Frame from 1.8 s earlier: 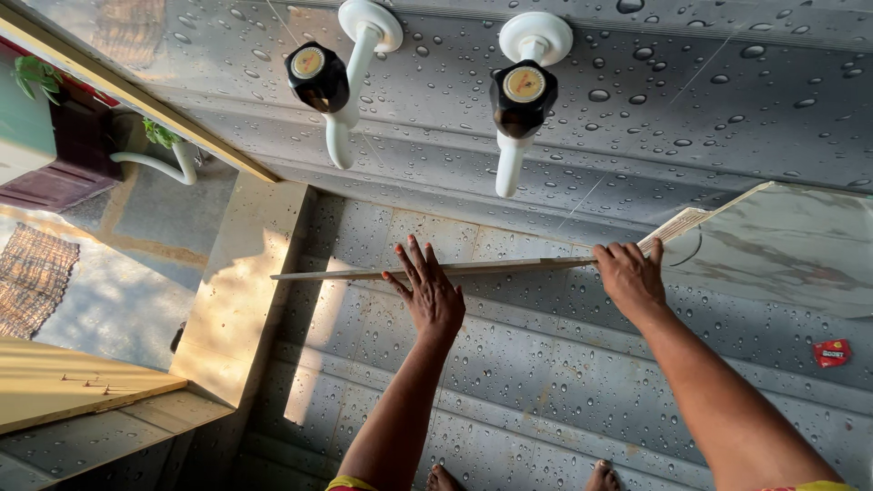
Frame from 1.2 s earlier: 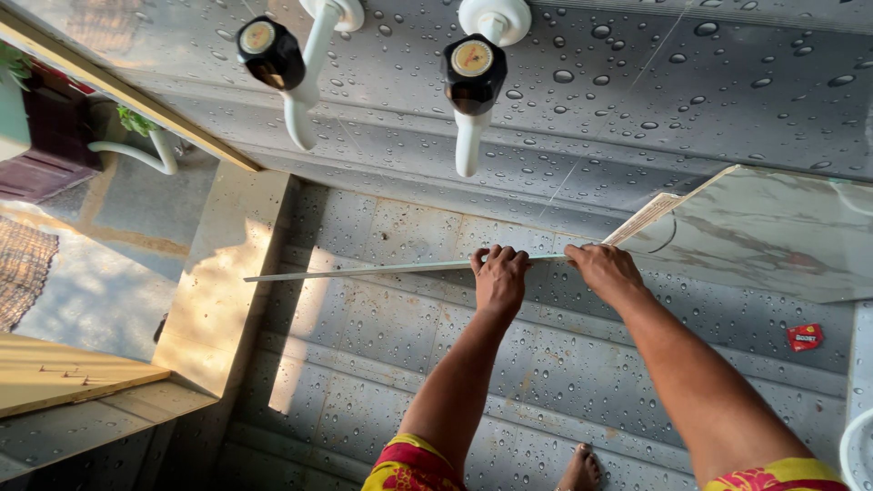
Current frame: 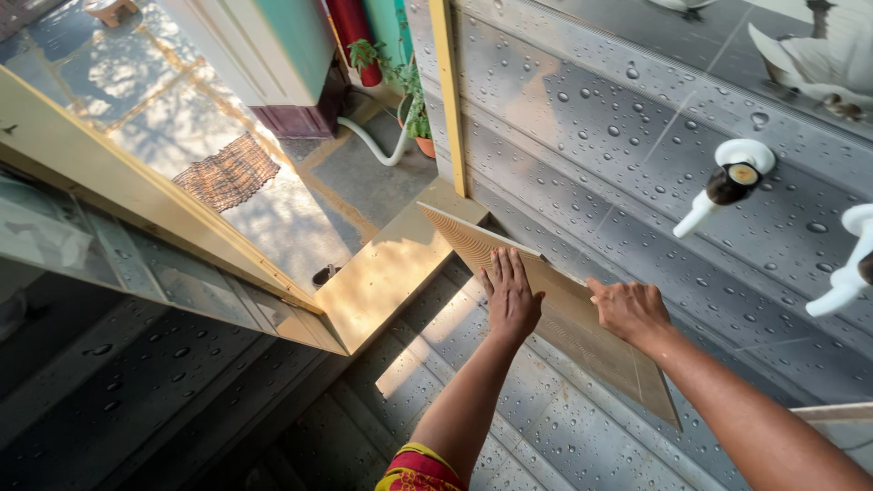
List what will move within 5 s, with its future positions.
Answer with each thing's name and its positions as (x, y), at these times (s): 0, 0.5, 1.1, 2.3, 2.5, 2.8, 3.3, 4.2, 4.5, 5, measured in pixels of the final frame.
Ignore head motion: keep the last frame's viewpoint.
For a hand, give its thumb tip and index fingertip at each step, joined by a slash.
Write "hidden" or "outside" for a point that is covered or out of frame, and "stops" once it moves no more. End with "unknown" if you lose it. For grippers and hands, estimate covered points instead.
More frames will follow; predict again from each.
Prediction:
large beige ceramic tile: (557, 307) (505, 271) (519, 261) (498, 248) (499, 247) (493, 241) (484, 240) (465, 234) (457, 228) (424, 216)
left hand: (544, 294)/(511, 249) (575, 297)/(527, 257) (554, 264)/(503, 237) (476, 207)/(442, 194) (473, 204)/(439, 191) (467, 200)/(434, 190) (457, 202)/(424, 195) (495, 264)/(478, 242) (495, 253)/(492, 246) (474, 212)/(440, 213)
right hand: (596, 294)/(600, 294) (518, 237)/(517, 234) (467, 207)/(482, 188) (517, 267)/(510, 247) (513, 262)/(508, 243) (509, 254)/(503, 237) (495, 248)/(487, 230) (483, 245)/(474, 229) (461, 229)/(455, 217) (418, 209)/(421, 201)

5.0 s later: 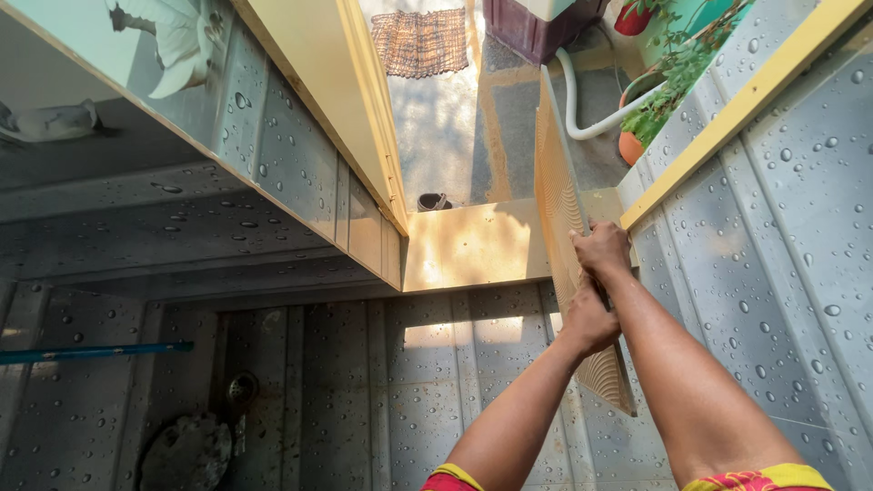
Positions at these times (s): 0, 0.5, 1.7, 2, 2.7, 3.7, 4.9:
large beige ceramic tile: (570, 252) (545, 202) (591, 125) (581, 102) (563, 65) (566, 49) (554, 42)
left hand: (635, 307)/(591, 265) (598, 258)/(553, 228) (637, 155)/(606, 139) (621, 124)/(583, 109) (587, 49)/(557, 43) (590, 11)/(550, 14) (612, 28)/(553, 17)
right hand: (569, 236)/(580, 227) (539, 206)/(548, 199) (609, 122)/(597, 148) (627, 115)/(603, 137) (582, 112)/(593, 111) (583, 78)/(571, 64) (587, 49)/(570, 54)

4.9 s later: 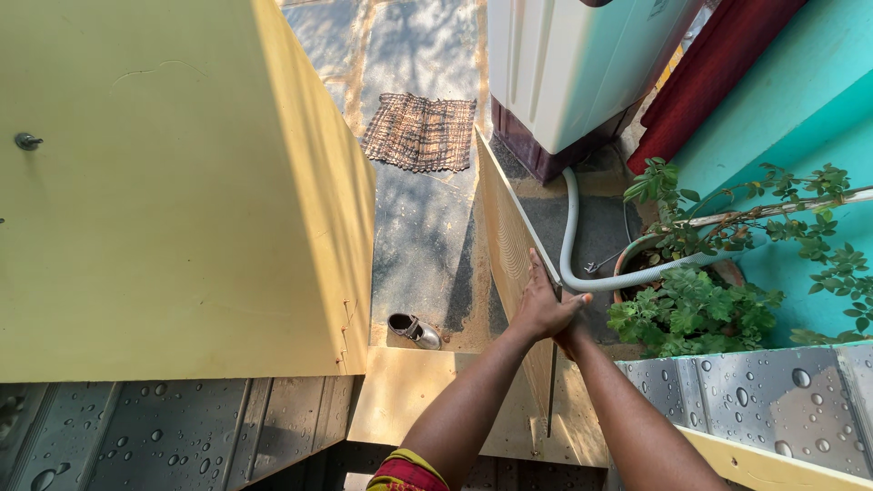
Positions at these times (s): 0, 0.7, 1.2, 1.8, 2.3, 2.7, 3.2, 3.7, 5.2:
large beige ceramic tile: (522, 273) (522, 256) (496, 236) (483, 189) (497, 184) (494, 180) (485, 162) (473, 140) (464, 129)
left hand: (586, 289)/(524, 249) (561, 265)/(519, 234) (518, 213)/(486, 191) (503, 148)/(478, 135) (513, 123)/(487, 114) (500, 113)/(480, 106) (496, 175)/(488, 174) (515, 205)/(492, 191) (493, 191)/(500, 192)
right hand: (560, 287)/(543, 280) (559, 267)/(537, 270) (515, 224)/(501, 228) (494, 168)/(489, 167) (499, 150)/(498, 149) (498, 196)/(505, 188) (502, 231)/(507, 204) (488, 173)/(490, 154) (477, 161)/(481, 134)

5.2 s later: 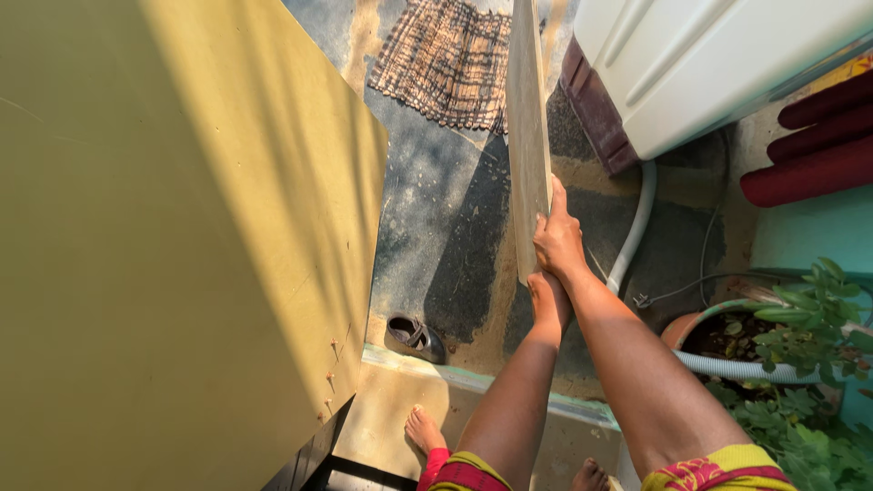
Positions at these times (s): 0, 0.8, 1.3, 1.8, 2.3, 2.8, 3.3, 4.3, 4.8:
large beige ceramic tile: (529, 150) (520, 94) (506, 73) outside outside outside outside outside outside
left hand: (554, 260)/(564, 256) (550, 215)/(566, 221) (541, 133)/(544, 150) (526, 17)/(528, 38) outside outside outside outside outside
right hand: (542, 215)/(557, 172) (535, 174)/(551, 129) (525, 94)/(543, 57) (519, 9)/outside outside outside outside outside outside

